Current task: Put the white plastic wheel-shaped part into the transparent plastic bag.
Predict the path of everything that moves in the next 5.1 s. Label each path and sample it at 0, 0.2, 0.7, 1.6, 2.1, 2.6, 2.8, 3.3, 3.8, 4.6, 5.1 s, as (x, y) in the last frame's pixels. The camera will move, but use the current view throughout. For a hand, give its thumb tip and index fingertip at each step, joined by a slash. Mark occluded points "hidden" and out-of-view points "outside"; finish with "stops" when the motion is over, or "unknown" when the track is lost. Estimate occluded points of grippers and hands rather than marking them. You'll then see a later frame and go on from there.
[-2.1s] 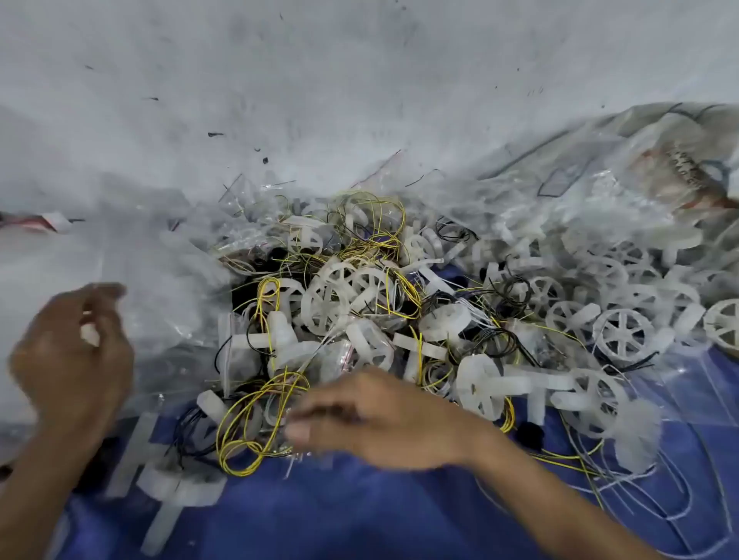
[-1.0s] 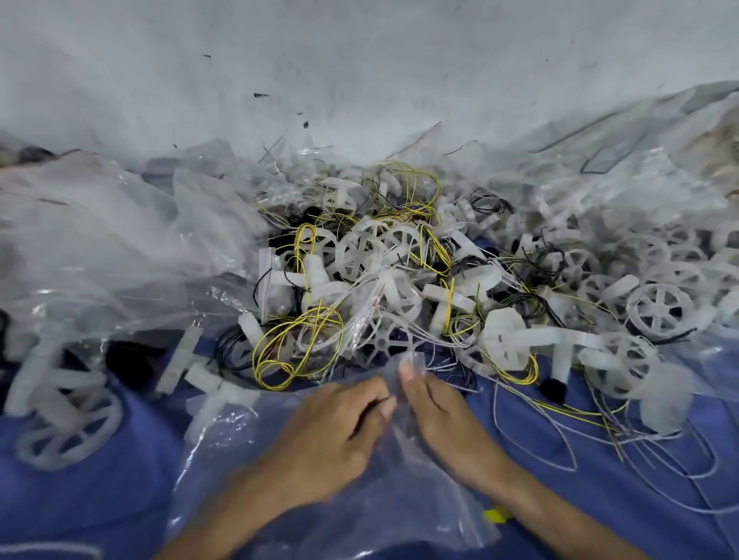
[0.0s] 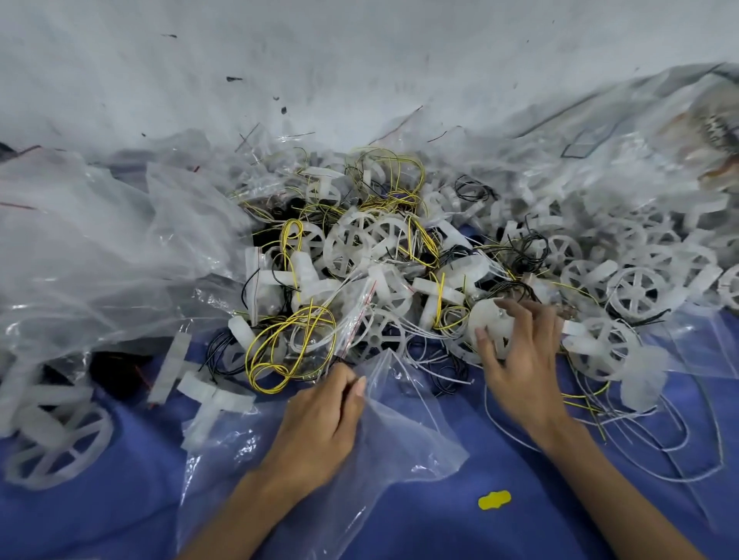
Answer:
transparent plastic bag: (329, 462) (340, 454) (380, 444) (414, 420) (385, 445) (377, 467) (377, 467) (377, 467) (376, 462) (365, 462) (388, 455)
white plastic wheel-shaped part: (494, 330) (490, 330) (491, 330) (491, 329) (507, 330) (474, 358) (488, 352) (481, 354) (479, 359) (476, 362) (479, 377)
left hand: (364, 377)/(353, 406) (364, 388)/(353, 408) (409, 362)/(382, 380) (415, 434)/(384, 418) (440, 430)/(440, 363) (444, 413)/(447, 400) (439, 411)/(446, 394) (432, 419)/(442, 390) (426, 397)/(424, 369) (423, 406)/(421, 401) unknown
right hand: (482, 324)/(498, 303) (493, 329)/(498, 295) (489, 328)/(496, 311) (490, 323)/(494, 314) (508, 319)/(503, 310) (467, 333)/(462, 335) (485, 332)/(458, 329) (469, 327)/(454, 331) (471, 333)/(452, 340) (474, 336)/(445, 338) unknown

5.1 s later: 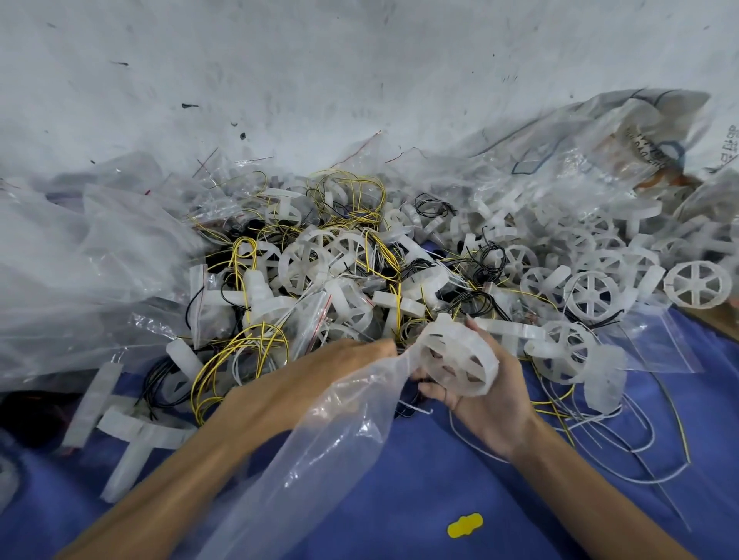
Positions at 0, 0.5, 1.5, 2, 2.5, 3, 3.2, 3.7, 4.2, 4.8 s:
transparent plastic bag: (336, 479) (364, 458) (447, 429) (292, 321) (292, 358) hidden hidden hidden (324, 462) (319, 474)
white plastic wheel-shaped part: (437, 385) (439, 404) (456, 334) (518, 286) (447, 375) hidden hidden hidden (279, 491) (283, 493)
white plastic wheel-shaped part: (441, 324) (441, 324) (441, 324) (441, 324) (441, 324) (441, 324) (441, 324) (441, 324) (434, 338) (453, 306)

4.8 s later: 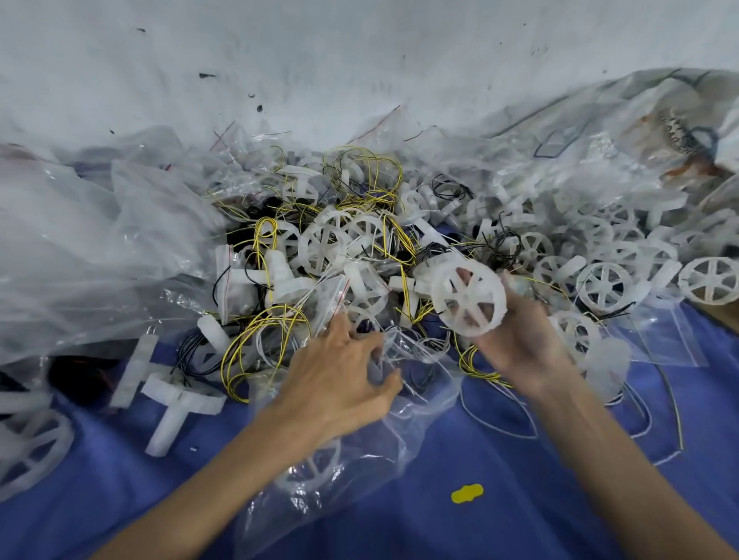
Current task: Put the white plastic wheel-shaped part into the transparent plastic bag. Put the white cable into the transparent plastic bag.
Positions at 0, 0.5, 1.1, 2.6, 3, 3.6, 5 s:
transparent plastic bag: (341, 445) (337, 446) (328, 451) (309, 402) (310, 395) (327, 441) (338, 446)
white plastic wheel-shaped part: (305, 457) (302, 455) (305, 457) (289, 428) (287, 426) (277, 490) (286, 487)
white plastic wheel-shaped part: (468, 297) (426, 367) (421, 380) hidden hidden (278, 409) (290, 428)
coiled white cable: (413, 346) hidden hidden hidden hidden hidden (475, 247)
left hand: (400, 371)/(375, 358) (376, 374)/(385, 357) (374, 358)/(377, 353) (447, 379)/(440, 378) (450, 378)/(456, 365) (416, 369)/(429, 374) (384, 394)/(380, 410)
right hand: (491, 274)/(451, 274) (463, 314)/(401, 321) (417, 368)/(411, 331) unknown

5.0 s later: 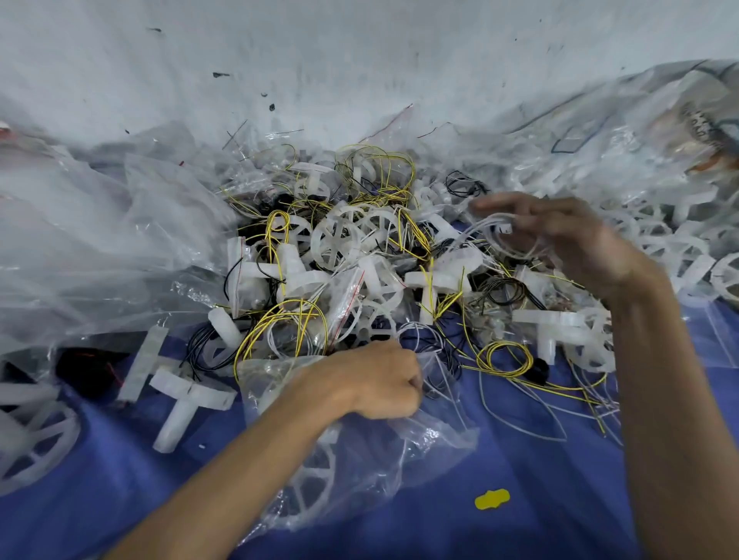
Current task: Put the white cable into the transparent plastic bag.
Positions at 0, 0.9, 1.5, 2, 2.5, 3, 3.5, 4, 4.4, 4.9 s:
transparent plastic bag: (352, 445) (349, 438) (347, 430) (341, 412) (337, 407) (344, 401) (342, 400) (348, 418) stops
white plastic wheel-shaped part: (298, 487) (298, 483) (295, 480) (297, 466) (303, 461) (303, 462) (306, 463) (304, 466) stops
white plastic wheel-shaped part: (303, 425) (315, 425) (306, 419) (304, 406) stops
coiled white cable: (499, 234) (485, 253) (457, 273) (438, 348) (383, 354) (352, 384) (353, 380) (359, 388) stops
coiled yellow cable: (505, 359) (505, 359) (505, 359) (505, 359) (505, 359) (505, 359) (505, 359) (505, 359) (494, 362) (468, 313)
left hand: (401, 391)/(396, 407) (403, 366)/(416, 388) (399, 341)/(407, 361) (397, 296)/(389, 322) (399, 260)/(402, 315) (389, 249)/(403, 314) (399, 289)/(406, 330) (410, 336)/(412, 364) (417, 343)/(416, 365) (416, 343)/(411, 362)
right hand: (500, 228)/(505, 250) (485, 223)/(474, 228) (461, 247)/(427, 279) (402, 328)/(406, 350) (410, 346)/(398, 347) (437, 295)/(434, 315) (450, 288)/(455, 293) (487, 311)/(458, 282) (508, 386)/(493, 361) (468, 306)/(482, 319)

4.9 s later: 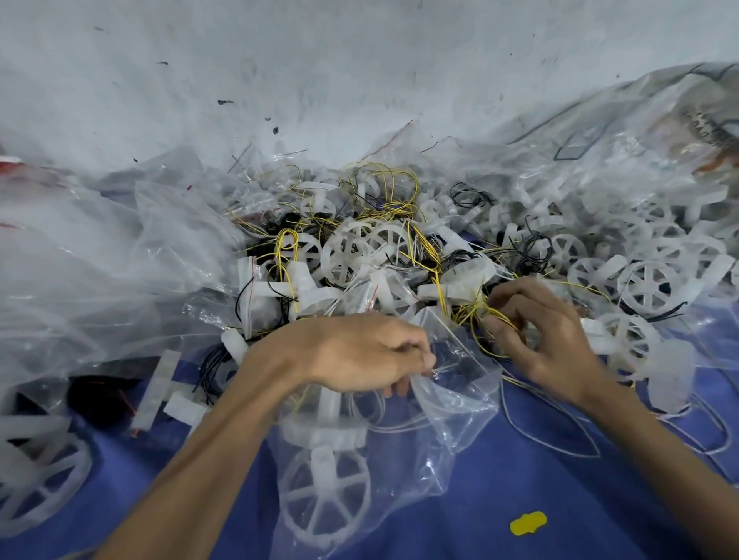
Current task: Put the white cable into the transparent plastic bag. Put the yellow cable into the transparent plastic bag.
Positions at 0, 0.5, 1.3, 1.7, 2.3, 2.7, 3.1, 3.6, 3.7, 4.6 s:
transparent plastic bag: (369, 439) (371, 437) (368, 439) (368, 433) (369, 437) (363, 433) (356, 431) (349, 433) (345, 432) (353, 419)
white plastic wheel-shaped part: (324, 430) (329, 429) (329, 429) (328, 427) (328, 428) (327, 427) (324, 426) (317, 428) (304, 426) (302, 425)
coiled white cable: (379, 409) (381, 410) (376, 408) (377, 404) (379, 412) (375, 411) (367, 405) (355, 399) (351, 396) (350, 405)
coiled yellow cable: (491, 323) (505, 334) (517, 321) (535, 291) (491, 314) (464, 302) (437, 364) (374, 406) (364, 408) (396, 408)
left hand: (438, 357)/(433, 377) (440, 359)/(441, 379) (432, 354)/(433, 373) (444, 345)/(426, 373) (423, 384)/(428, 383) (406, 379)/(434, 348) (403, 377)/(415, 350) (418, 344)/(437, 311) (414, 333)/(435, 302) (398, 327)/(423, 303)
right hand: (487, 317)/(502, 330) (485, 317)/(480, 322) (516, 287)/(491, 309) (555, 271)/(514, 269) (494, 311)/(473, 279) (456, 315)/(437, 280) (442, 384)/(398, 371) (418, 376)/(416, 394) (413, 382)/(403, 379) (458, 363)/(448, 359)

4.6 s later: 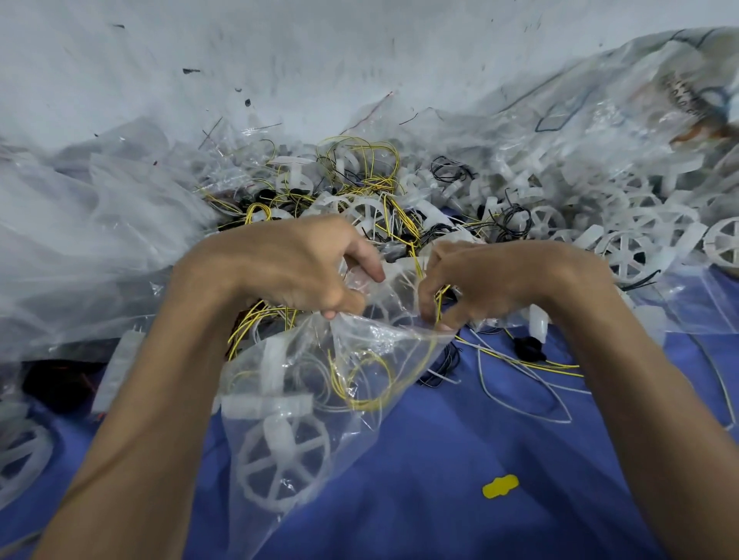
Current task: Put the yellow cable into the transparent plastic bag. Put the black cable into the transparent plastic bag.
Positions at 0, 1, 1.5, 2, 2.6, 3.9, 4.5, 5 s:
transparent plastic bag: (323, 393) (315, 405) (315, 398) (321, 398) (324, 406) (318, 405) stops
white plastic wheel-shaped part: (283, 460) (264, 462) (267, 465) (269, 463) (272, 466) (265, 468) stops
coiled yellow cable: (364, 379) (336, 413) (336, 410) (336, 410) (339, 406) (335, 411) stops
small black part: (528, 349) (515, 332) (510, 326) (506, 329) (440, 313) hidden hidden hidden
coiled black cable: (439, 364) (439, 364) (439, 364) (439, 364) (439, 364) (440, 363) (498, 290) (519, 276)
left hand: (368, 298)/(395, 274) (380, 307)/(399, 270) (387, 310)/(396, 261) (375, 301)/(416, 305) (401, 367)/(408, 294) (389, 349)/(389, 291) (395, 349)/(391, 293) (409, 343)/(400, 296)
right hand: (432, 334)/(421, 331) (393, 343)/(400, 360) (492, 321)/(495, 313) (491, 336)/(487, 318) (431, 321)/(436, 289) (457, 371)/(434, 359) (504, 271)/(494, 271) (539, 253)/(529, 259)

